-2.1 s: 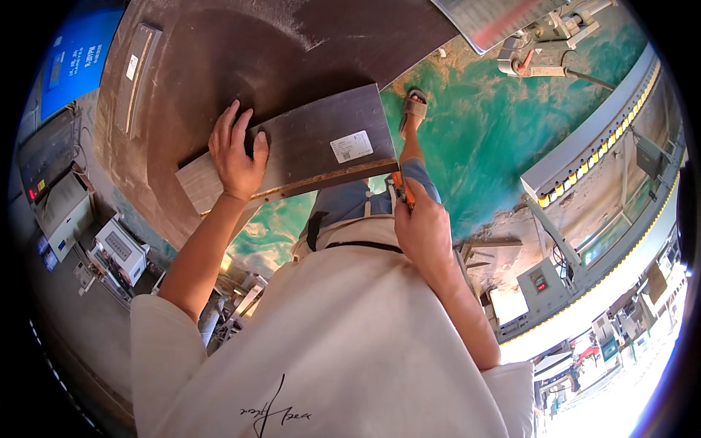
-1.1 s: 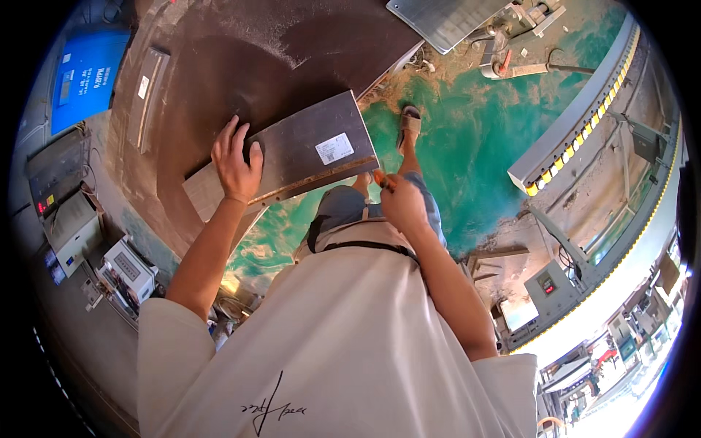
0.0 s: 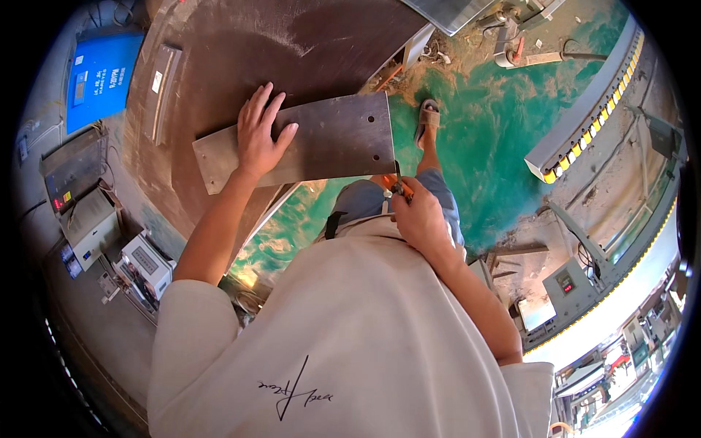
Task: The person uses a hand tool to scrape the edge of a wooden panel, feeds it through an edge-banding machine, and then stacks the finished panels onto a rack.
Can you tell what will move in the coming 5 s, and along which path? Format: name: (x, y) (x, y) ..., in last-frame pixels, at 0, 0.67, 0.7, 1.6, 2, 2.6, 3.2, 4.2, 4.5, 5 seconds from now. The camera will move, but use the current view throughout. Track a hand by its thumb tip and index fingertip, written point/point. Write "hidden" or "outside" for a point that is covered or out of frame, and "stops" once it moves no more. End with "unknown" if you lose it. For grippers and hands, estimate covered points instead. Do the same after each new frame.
narrow dark wooden panel: (301, 140) (291, 147) (291, 147) (290, 147) (295, 144) (305, 127) (331, 142) (294, 138) (280, 143) (296, 137)
orange edge cutter: (399, 186) (431, 133) (428, 115) (241, 25) stops
thin edge-banding strip: hidden hidden hidden hidden hidden hidden hidden (326, 245) (277, 194) (379, 275)
left hand: (291, 122)/(282, 94) (280, 118)/(272, 106) (284, 115)/(276, 104) (280, 118)/(265, 117) (289, 121)/(272, 111) (285, 114)/(270, 104) (415, 114)/(387, 102) (318, 137)/(310, 100) (298, 169)/(283, 127) (299, 163)/(290, 120)
right hand: (399, 194)/(401, 179) (432, 149)/(436, 133) (430, 131)/(432, 118) (395, 159)/(411, 152) (393, 156)/(410, 165) (399, 143)/(394, 154) (399, 120)/(384, 130) (276, 219)/(274, 208) (273, 207)/(284, 205) (370, 285)/(364, 281)

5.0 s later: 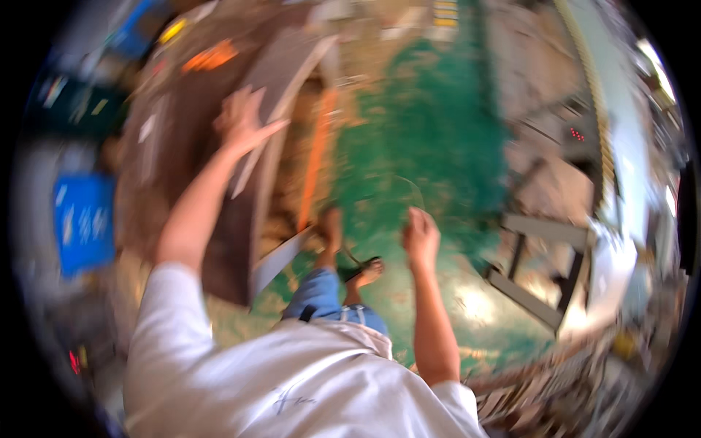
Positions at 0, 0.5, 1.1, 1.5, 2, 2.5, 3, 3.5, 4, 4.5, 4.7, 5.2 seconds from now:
narrow dark wooden panel: (268, 99) (254, 95) (404, 14) outside outside outside outside outside hidden hidden hidden hidden
square brown panel with corner holes: hidden (605, 259) (605, 259) (605, 259) (605, 259) (605, 259) (605, 259) (605, 259) (605, 259) (586, 259) stops
square brown panel with corner holes: hidden hidden hidden hidden hidden hidden hidden hidden (620, 163) (619, 188) (615, 194) (622, 180)
left hand: (279, 123)/(259, 88) (260, 121)/(246, 89) (386, 24)/(389, 30) outside outside outside outside outside (568, 58)/(566, 55) (612, 167)/(607, 149) (617, 166)/(606, 157) (623, 144)/(612, 144)
right hand: (415, 210)/(408, 217) (331, 163)/(339, 161) (421, 11)/(422, 15) outside outside outside outside outside (617, 196)/(617, 204) (592, 284)/(584, 303) (593, 283)/(584, 301) (590, 289)/(584, 305)

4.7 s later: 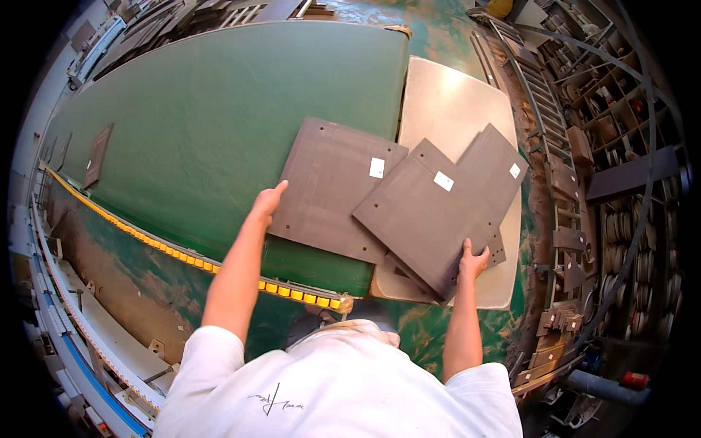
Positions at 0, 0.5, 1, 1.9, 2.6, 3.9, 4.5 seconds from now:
square brown panel with corner holes: (427, 217) (432, 224) (429, 240) hidden hidden (409, 248) hidden
square brown panel with corner holes: (334, 189) (305, 206) (295, 248) (439, 256) (387, 380) (469, 254) (473, 247)
brown panel with white label: hidden hidden hidden (174, 199) (174, 199) (325, 207) (410, 215)
left hand: (286, 184)/(278, 194) (241, 214)/(252, 226) (225, 300)/(237, 315) (417, 293)/(389, 292) (386, 421)/(372, 414) (356, 252)/(369, 253) (408, 283)/(408, 268)
right hand: (465, 239)/(486, 247) (473, 248)/(491, 250) (476, 233)/(494, 210) (488, 244)/(483, 250) (446, 344)/(445, 327) (507, 278)/(501, 285) (492, 275)/(483, 283)

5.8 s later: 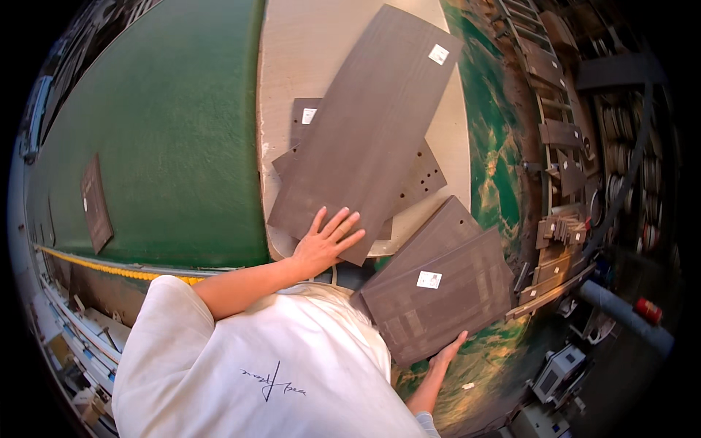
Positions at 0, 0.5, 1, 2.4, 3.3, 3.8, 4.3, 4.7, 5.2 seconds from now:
square brown panel with corner holes: (436, 235) (410, 181) (376, 153) hidden hidden hidden hidden hidden hidden
brown panel with white label: (440, 296) (424, 244) (413, 209) (400, 182) hidden hidden hidden hidden hidden
long brown panel with white label: (367, 131) (360, 73) (351, 15) outside stops
brown panel with white label: (96, 204) (96, 204) (96, 204) (236, 177) (398, 181) (398, 156) (423, 147) (451, 148) (451, 148)
left hand: (338, 255)/(363, 230) (327, 173)/(360, 141) (322, 88)/(350, 53) (234, 191)/(203, 187) (361, 195)/(341, 175) (380, 188)/(340, 170) (352, 192)/(346, 170) (163, 251)/(162, 247) (164, 250)/(157, 246)
right hand: (468, 328)/(458, 321) (456, 282)/(443, 278) (460, 240)/(468, 247) (288, 170)/(308, 140) (448, 198)/(462, 183) (453, 152)/(459, 135) (461, 166)/(475, 150) (370, 201)/(373, 189) (287, 227)/(290, 224)

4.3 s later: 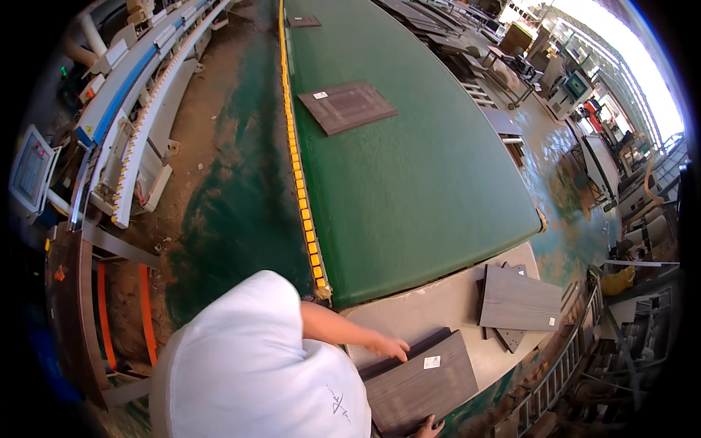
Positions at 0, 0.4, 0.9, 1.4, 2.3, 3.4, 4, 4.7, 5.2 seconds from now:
brown panel with white label: (422, 387) (424, 404) (424, 404) (424, 404) (424, 404) hidden hidden hidden hidden
brown panel with white label: (347, 106) (347, 106) (347, 106) (347, 106) (447, 377) (419, 387) stops
small brown panel with two holes: (303, 21) (303, 21) (303, 21) (303, 21) (303, 21) (303, 21) (303, 21) (378, 234) (419, 338)
left hand: (406, 361)/(409, 348) (330, 198)/(331, 195) (326, 196)/(330, 188) (328, 204)/(328, 197) (390, 333)/(385, 328) (347, 245)/(354, 226) (337, 220)/(339, 217) (337, 203)/(341, 191) (367, 272)/(370, 266)
right hand: (433, 415)/(442, 418) (401, 373)/(405, 371) (361, 317)/(359, 317) (380, 299)/(384, 301) (397, 414)/(395, 416) (417, 428)/(422, 432) (384, 325)/(386, 322) (366, 300)/(372, 300) (404, 357)/(400, 352)

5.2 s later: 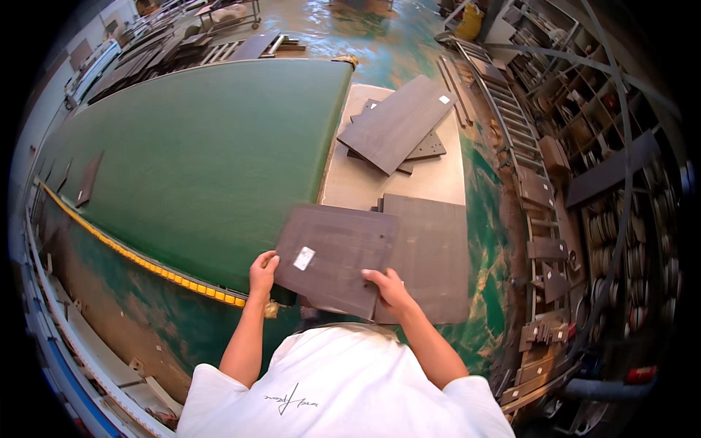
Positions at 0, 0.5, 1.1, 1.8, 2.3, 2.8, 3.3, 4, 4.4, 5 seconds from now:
small brown panel with two holes: (335, 258) (403, 162) (385, 136) (385, 136) (392, 133) stops
brown panel with white label: (89, 178) (89, 178) (89, 178) (89, 178) (89, 178) (89, 178) (89, 178) (212, 232) (483, 282) (473, 277)
left hand: (276, 258)/(275, 251) (272, 268)/(269, 261) (254, 279)/(253, 277) (252, 278)/(252, 276) (253, 285)/(252, 280) (261, 282)/(261, 278) (237, 272)/(230, 262) (247, 250)/(241, 244) (326, 258)/(326, 259) (398, 292)/(373, 268)
right hand: (367, 269)/(364, 267) (395, 168)/(389, 166) (395, 233)/(389, 241) (367, 187)/(368, 192) (351, 135)/(352, 133) (484, 179)/(479, 176) (300, 257)/(299, 258) (329, 258)/(329, 265) (423, 302)/(431, 296) (458, 301)/(470, 296)

